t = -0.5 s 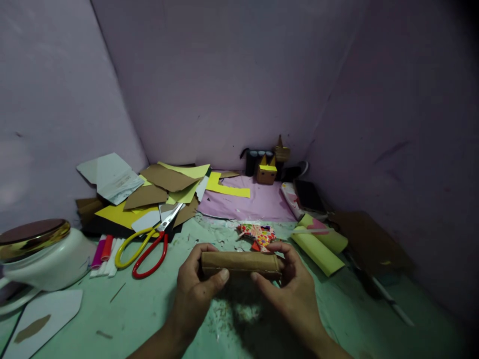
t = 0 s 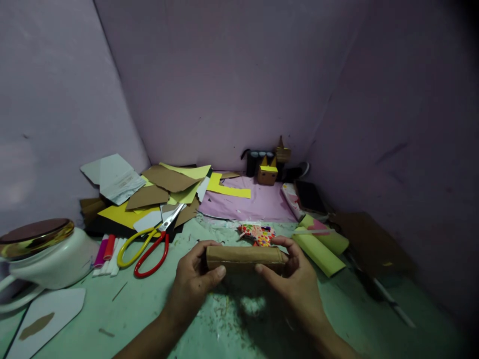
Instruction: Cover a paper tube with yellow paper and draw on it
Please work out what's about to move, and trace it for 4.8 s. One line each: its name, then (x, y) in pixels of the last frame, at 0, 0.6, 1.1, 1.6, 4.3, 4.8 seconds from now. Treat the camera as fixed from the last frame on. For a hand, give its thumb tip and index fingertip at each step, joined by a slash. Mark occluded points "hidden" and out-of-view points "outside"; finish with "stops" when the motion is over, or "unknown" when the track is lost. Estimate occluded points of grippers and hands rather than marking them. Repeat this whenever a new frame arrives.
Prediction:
brown cardboard tube: (245, 258) (247, 256) (237, 257) (233, 254) hidden hidden
left hand: (226, 267)/(220, 249) (223, 265)/(222, 247) (226, 264)/(215, 247) (224, 260)/(211, 243) unknown
right hand: (256, 264)/(271, 241) (260, 260)/(275, 239) (257, 265)/(268, 240) (266, 258)/(276, 236) unknown

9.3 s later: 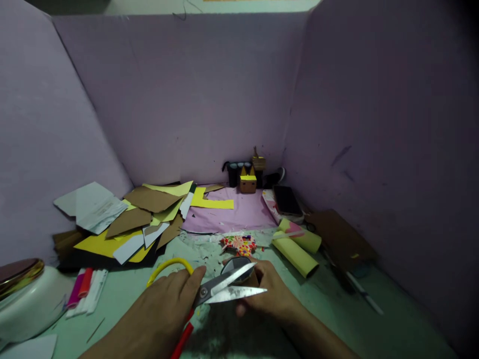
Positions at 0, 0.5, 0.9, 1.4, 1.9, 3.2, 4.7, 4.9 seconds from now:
brown cardboard tube: (243, 278) (242, 279) (242, 283) (242, 284) (230, 285) (224, 298) (238, 249) (234, 254)
scissors with red and yellow handles: (193, 296) (192, 298) (166, 265) (150, 243) (141, 249) stops
right hand: (237, 299)/(226, 284) (227, 309)/(227, 287) (234, 312)/(232, 282) (247, 259)/(232, 257) (243, 278)/(230, 259) (241, 274)/(234, 245) (252, 251)/(266, 232) (251, 256)/(264, 237)

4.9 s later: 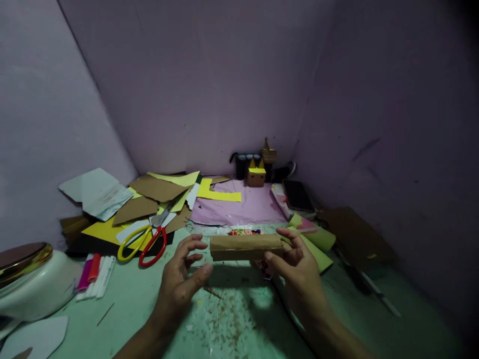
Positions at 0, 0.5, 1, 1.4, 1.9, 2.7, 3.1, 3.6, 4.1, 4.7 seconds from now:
brown cardboard tube: (246, 247) (231, 263) (235, 270) (235, 266) (234, 264) (235, 257) (234, 258) (228, 259) (231, 297) (221, 313)
left hand: (209, 261)/(204, 248) (220, 276)/(218, 251) (228, 283)/(222, 266) (222, 276)/(220, 258) (220, 274)/(220, 253) (213, 263)/(212, 261) (211, 265)/(209, 264) (200, 258)/(203, 260) (217, 328)/(220, 261) (243, 324)/(233, 283)
right hand: (266, 251)/(278, 232) (250, 275)/(257, 245) (250, 277)/(258, 256) (251, 273)/(260, 247) (255, 272)/(263, 245) (262, 256)/(271, 239) (263, 257)/(276, 245) (274, 252)/(272, 237) outside/(211, 281) (225, 335)/(215, 291)

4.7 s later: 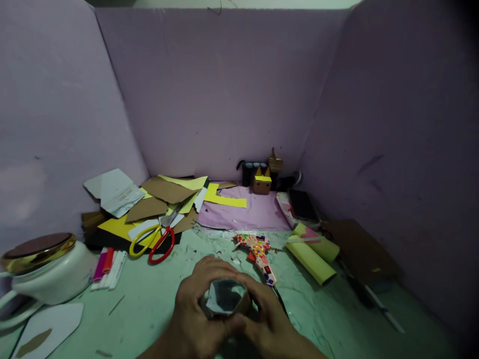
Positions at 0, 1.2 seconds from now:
brown cardboard tube: (228, 307) (234, 275)
left hand: (249, 317)/(240, 281) (235, 282)/(230, 258)
right hand: (231, 327)/(222, 289) (230, 305)/(225, 265)

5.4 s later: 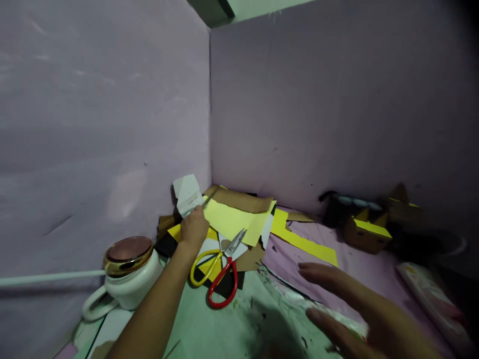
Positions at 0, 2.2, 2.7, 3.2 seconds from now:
scissors with red and yellow handles: (220, 267) (215, 275) (226, 295) (217, 283)
pale yellow paper with cut-out edge: (236, 220) (244, 214) (243, 209) (254, 217)
small brown cardboard piece: (210, 197) (208, 223) stops
left hand: (207, 221)/(202, 215) (231, 276)/(235, 248) (261, 299)/(262, 283) (256, 302)/(256, 286)

